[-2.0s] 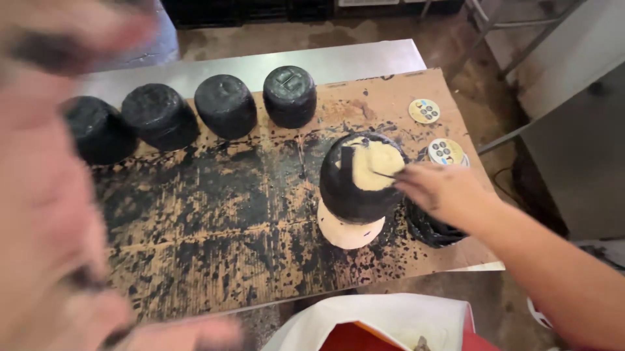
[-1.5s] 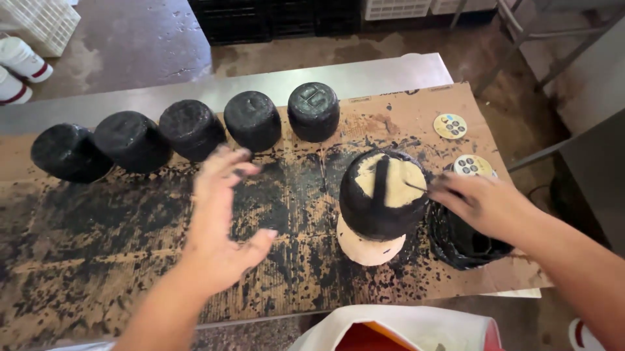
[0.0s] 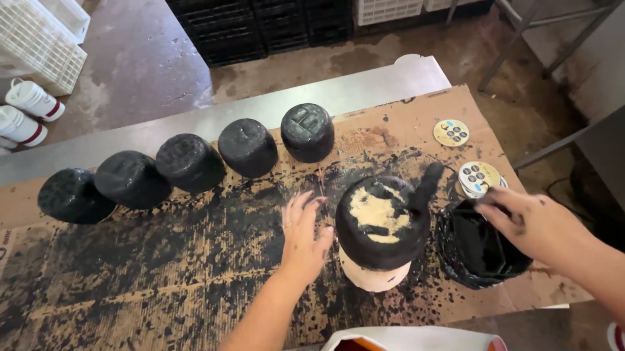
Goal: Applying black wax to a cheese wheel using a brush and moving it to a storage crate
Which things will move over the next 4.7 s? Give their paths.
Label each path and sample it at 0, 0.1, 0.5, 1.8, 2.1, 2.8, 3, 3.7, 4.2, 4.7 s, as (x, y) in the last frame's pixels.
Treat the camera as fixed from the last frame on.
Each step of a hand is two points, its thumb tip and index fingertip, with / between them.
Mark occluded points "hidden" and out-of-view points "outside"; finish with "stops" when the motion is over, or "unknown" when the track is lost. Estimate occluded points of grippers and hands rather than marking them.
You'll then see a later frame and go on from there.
small paint roller: (428, 185) (402, 181) (428, 186) (381, 184) (358, 191) (389, 224) (426, 208) (393, 179) (381, 176) (338, 196)
left hand: (326, 228)/(329, 202) (323, 225)/(326, 207) (308, 245)/(316, 228) (284, 290)/(292, 274) (301, 290)/(308, 276) (316, 293)/(323, 277) (316, 294)/(320, 278) (305, 295)/(305, 277) (316, 300)/(314, 278) (321, 295)/(315, 265)
right hand: (473, 207)/(478, 203) (448, 204)/(453, 193) (471, 204)/(482, 198) (425, 210)/(425, 192) (406, 214)/(400, 200) (460, 238)/(436, 220) (490, 211)/(485, 195) (439, 161)/(429, 149) (417, 151)/(408, 144) (378, 159)/(382, 157)

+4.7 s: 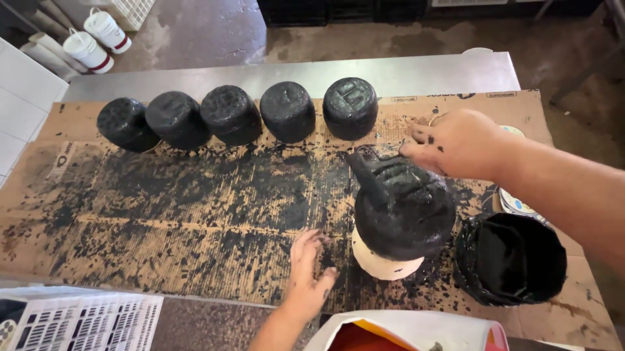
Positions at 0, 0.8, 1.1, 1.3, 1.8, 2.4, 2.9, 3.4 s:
small paint roller: (368, 178) (368, 176) (435, 199) (527, 202) (532, 282) (525, 282) hidden hidden
black-waxed cheese wheel: (404, 209) (404, 209) (404, 209) (404, 209) (404, 209) (404, 209) (408, 212) (390, 195)
left hand: (328, 269)/(329, 240) (336, 267)/(336, 242) (335, 268)/(333, 245) (331, 267)/(322, 243) (339, 239)/(341, 228) (333, 209)/(352, 211) (328, 189)/(354, 205) (318, 174)/(346, 186)
right hand: (420, 149)/(425, 149) (424, 169)/(420, 163) (499, 199)/(496, 188) (586, 239)/(599, 230) (540, 326)/(545, 321) (540, 304)/(542, 289) (458, 211)/(440, 215) (434, 202)/(425, 202)

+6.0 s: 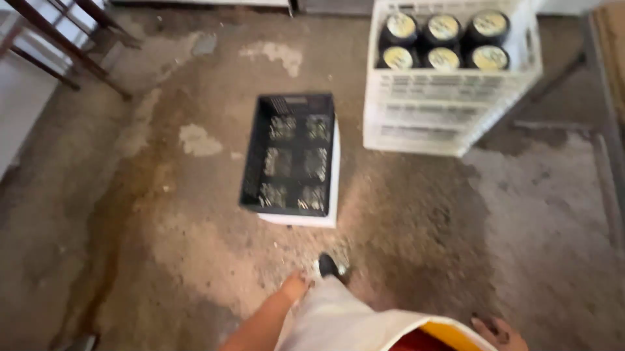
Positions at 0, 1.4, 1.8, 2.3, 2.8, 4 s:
black plastic crate: (290, 156) (280, 134) (269, 113) (275, 84) (346, 51) (369, 26)
left hand: (316, 279)/(306, 270) (289, 209)/(293, 210) (262, 217)/(266, 218) (255, 194)/(257, 196) (269, 97)/(272, 109) (329, 170)/(326, 182)
right hand: (470, 315)/(494, 325) (304, 100)/(308, 92) (303, 64)/(301, 56) (325, 26)/(325, 16) (440, 23)/(452, 15) unknown

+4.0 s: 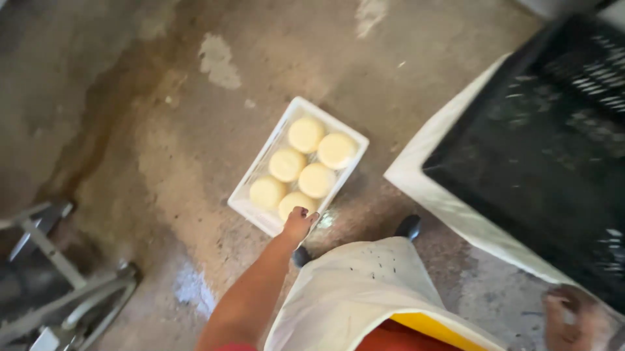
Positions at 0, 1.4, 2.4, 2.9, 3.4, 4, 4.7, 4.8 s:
pale yellow cheese wheel: (296, 206) (350, 249) outside outside outside outside outside outside
left hand: (319, 214)/(307, 212) (345, 245)/(325, 249) outside outside outside outside outside outside

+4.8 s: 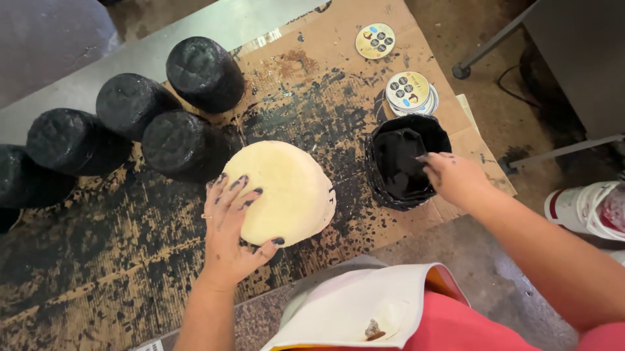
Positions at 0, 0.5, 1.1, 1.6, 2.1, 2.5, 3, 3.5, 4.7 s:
small paint roller: (406, 156) (398, 161) (394, 145) (401, 149) (403, 155) (401, 155) (325, 158) (299, 178) (322, 193)
pale yellow cheese wheel: (275, 193) (276, 193) (279, 194) (281, 192) (278, 196) (271, 202) (275, 200) (254, 212) (266, 206)
left hand: (279, 234)/(260, 196) (280, 237)/(262, 198) (282, 237)/(260, 197) (294, 232)/(262, 193) (297, 231)/(262, 198) (290, 234)/(247, 197) (301, 247)/(273, 177) (265, 267)/(235, 200) (286, 246)/(254, 188)
right hand: (425, 170)/(423, 161) (420, 186)/(418, 173) (416, 171)/(413, 161) (422, 171)/(420, 161) (432, 171)/(429, 163) (449, 187)/(436, 171) (373, 198)/(365, 185) (356, 217)/(346, 205) (358, 228)/(352, 217)

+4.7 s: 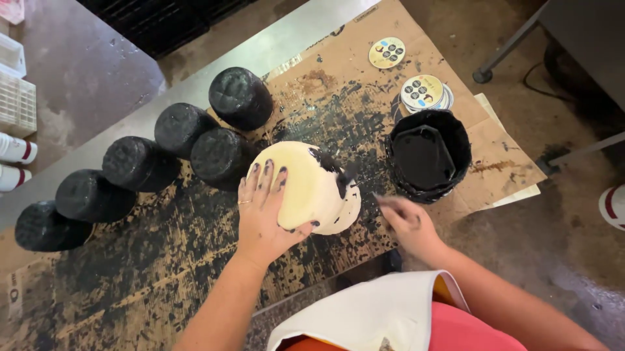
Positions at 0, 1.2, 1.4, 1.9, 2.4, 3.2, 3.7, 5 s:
small paint roller: (346, 179) (353, 199) (341, 155) (352, 144) (326, 147) (344, 159) (336, 149) (333, 150)
pale yellow cheese wheel: (296, 186) (295, 181) (294, 179) (299, 177) (297, 177) (304, 172) (307, 176) (303, 181)
left hand: (315, 222)/(285, 171) (295, 227)/(285, 166) (292, 232)/(296, 168) (307, 222)/(301, 162) (324, 214)/(295, 158) (327, 213)/(297, 158) (329, 213)/(300, 160) (330, 213)/(290, 167)
right hand: (382, 213)/(376, 203) (386, 231)/(370, 230) (368, 196)/(355, 202) (375, 188)/(365, 190) (352, 193)/(354, 190) (372, 192)/(373, 209) (363, 183)/(358, 187) (368, 187)/(376, 207)

